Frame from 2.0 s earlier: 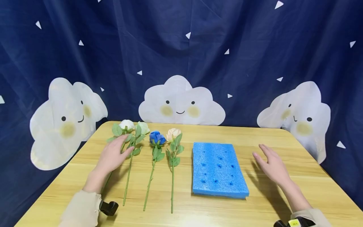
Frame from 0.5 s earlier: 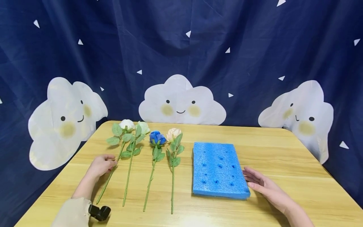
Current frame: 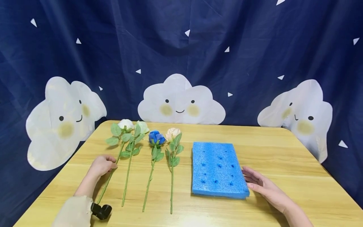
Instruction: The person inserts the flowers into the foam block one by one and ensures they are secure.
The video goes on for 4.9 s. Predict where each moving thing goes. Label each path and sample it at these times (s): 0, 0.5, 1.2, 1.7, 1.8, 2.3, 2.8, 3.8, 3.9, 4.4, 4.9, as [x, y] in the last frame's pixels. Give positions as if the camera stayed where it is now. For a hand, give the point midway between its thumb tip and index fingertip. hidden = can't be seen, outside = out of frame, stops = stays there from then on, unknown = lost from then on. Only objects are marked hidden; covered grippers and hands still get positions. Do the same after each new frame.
white rose: [120, 152] [120, 154] [119, 150] [124, 141] [127, 137] [143, 128] [166, 123] [197, 102] [202, 102] [221, 102] [230, 108]
left hand: [113, 165] [113, 165] [114, 163] [122, 152] [125, 149] [143, 143] [165, 143] [198, 123] [202, 122] [219, 123] [227, 127]

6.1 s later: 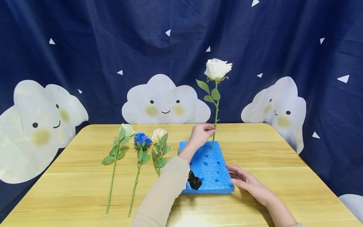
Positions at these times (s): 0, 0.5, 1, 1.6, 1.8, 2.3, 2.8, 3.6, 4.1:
left hand: [215, 130] [215, 134] [215, 135] [214, 134] [210, 133] [189, 127] [164, 130] [127, 147] [114, 157]

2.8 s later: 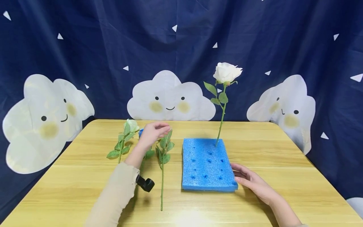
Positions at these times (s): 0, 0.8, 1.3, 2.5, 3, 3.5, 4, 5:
pale green rose: [120, 157] [120, 157] [120, 157] [122, 159] [123, 159] [125, 157] [127, 143] [157, 122]
left hand: [168, 126] [132, 143] [118, 152] [120, 163] [121, 167] [122, 163] [125, 153] [155, 135]

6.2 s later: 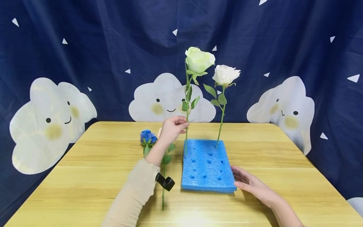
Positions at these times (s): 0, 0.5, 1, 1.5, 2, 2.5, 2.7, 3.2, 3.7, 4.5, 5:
pale green rose: [188, 104] [194, 105] [196, 105] [195, 104] [195, 105] [197, 106] [197, 107] [197, 109] [198, 112] stops
left hand: [187, 123] [193, 122] [195, 120] [195, 119] [195, 120] [196, 125] [196, 125] [196, 129] [195, 132] stops

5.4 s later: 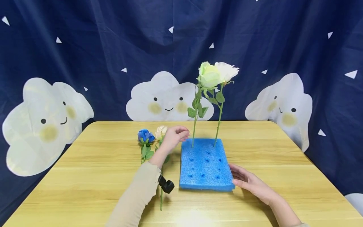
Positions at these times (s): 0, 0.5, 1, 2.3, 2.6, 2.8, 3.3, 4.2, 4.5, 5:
left hand: [188, 132] [168, 135] [156, 146] [165, 169] [165, 171] [163, 170] [161, 169] [158, 167] [159, 169] [161, 169]

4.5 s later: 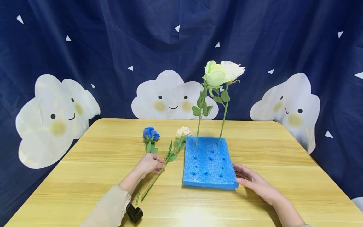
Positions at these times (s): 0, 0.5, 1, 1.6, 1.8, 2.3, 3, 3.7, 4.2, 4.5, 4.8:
peach rose: [167, 161] [167, 160] [165, 157] [159, 142] [160, 140] [166, 136] [170, 132] [179, 124] [188, 119] [195, 119] [199, 120]
left hand: [163, 166] [165, 166] [163, 161] [158, 150] [158, 147] [163, 144] [167, 143] [177, 140] [187, 137] [194, 139] [198, 141]

